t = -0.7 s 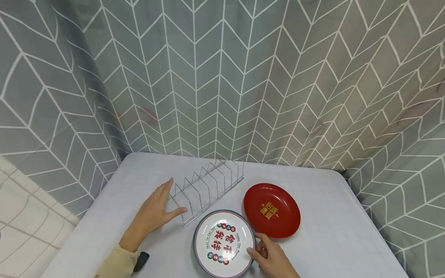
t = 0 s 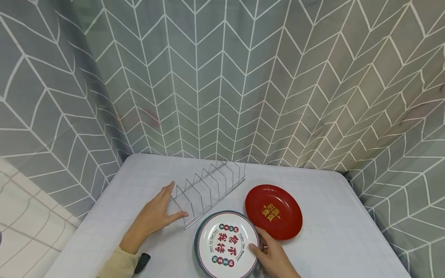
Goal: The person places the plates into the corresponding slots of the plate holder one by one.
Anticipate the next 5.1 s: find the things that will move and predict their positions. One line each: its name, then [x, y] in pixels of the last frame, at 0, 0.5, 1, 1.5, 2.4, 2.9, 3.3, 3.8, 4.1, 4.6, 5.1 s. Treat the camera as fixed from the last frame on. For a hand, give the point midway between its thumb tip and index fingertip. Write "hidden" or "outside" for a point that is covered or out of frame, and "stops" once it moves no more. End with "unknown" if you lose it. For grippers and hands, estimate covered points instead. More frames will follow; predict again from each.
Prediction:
white plate with red characters: [228, 245] [238, 237] [242, 198] [216, 172] [201, 182] stops
right hand: [248, 239] [259, 225] [263, 193] [233, 164] [209, 175] [208, 178] [216, 176] [257, 224] [255, 244] [248, 245] [248, 242]

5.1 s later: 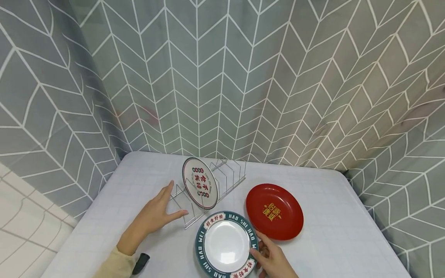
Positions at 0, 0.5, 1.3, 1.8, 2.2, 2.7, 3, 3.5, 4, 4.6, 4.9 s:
plate with wide teal lettered rim: [227, 245] [237, 244] [257, 187] [232, 163] [220, 168] [214, 174] stops
right hand: [249, 242] [259, 236] [282, 181] [249, 152] [233, 156] [220, 165] [216, 167] [216, 168] [248, 197] [263, 245] [255, 244]

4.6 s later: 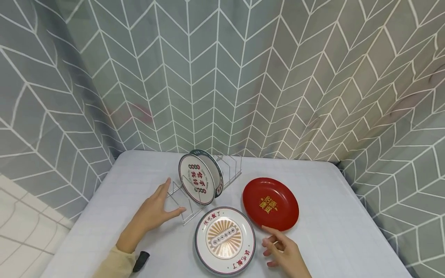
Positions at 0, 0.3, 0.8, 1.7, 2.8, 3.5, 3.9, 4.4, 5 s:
white plate with orange sunburst: [225, 239] [225, 239] [225, 240] [228, 241] [228, 239] [263, 188] [246, 154] [226, 159] [218, 164]
right hand: [261, 237] [253, 236] [246, 237] [250, 236] [249, 228] [284, 185] [265, 146] [239, 149] [222, 160]

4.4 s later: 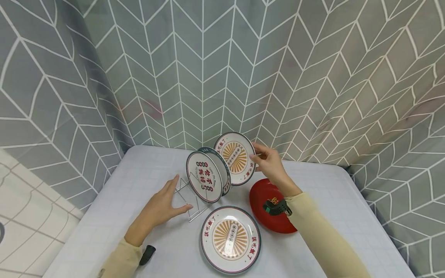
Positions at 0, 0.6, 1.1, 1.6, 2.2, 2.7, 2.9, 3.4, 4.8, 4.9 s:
white plate with orange sunburst: [234, 158] [226, 163] stops
white plate with orange sunburst: [231, 239] [231, 239] [231, 239] [231, 239] [231, 239] [231, 239] [231, 239] [233, 241] [268, 181] [264, 178]
right hand: [248, 149] [230, 159] [234, 161] [247, 170] [255, 220] [254, 236] [253, 238] [255, 237] [290, 185] unknown

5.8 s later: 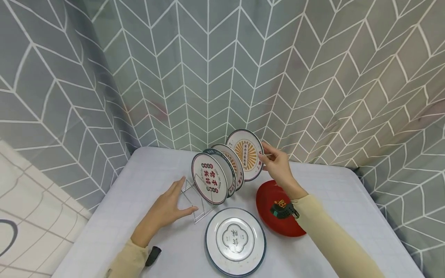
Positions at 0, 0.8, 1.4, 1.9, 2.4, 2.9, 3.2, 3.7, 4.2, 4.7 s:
white plate with blue rim and flower outline: [235, 241] [235, 241] [235, 241] [235, 241] [235, 241] [235, 241] [233, 239] [232, 240] [242, 232] [276, 154]
right hand: [258, 149] [245, 158] [256, 199] [252, 212] [260, 235] [258, 244] [256, 239] [257, 236] [267, 225] [302, 156]

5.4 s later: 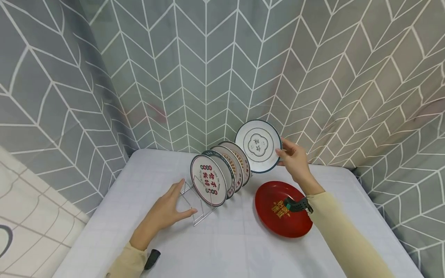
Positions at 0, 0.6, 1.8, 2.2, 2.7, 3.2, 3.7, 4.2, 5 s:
white plate with blue rim and flower outline: [258, 146] [247, 158] stops
red plate with gold characters: [283, 209] [283, 209] [283, 209] [283, 209] [283, 209] [285, 209] [289, 203] [291, 201] [294, 178]
right hand: [277, 143] [255, 156] [266, 153] [312, 175] [306, 193] [302, 204] [310, 191] [312, 189] [320, 172]

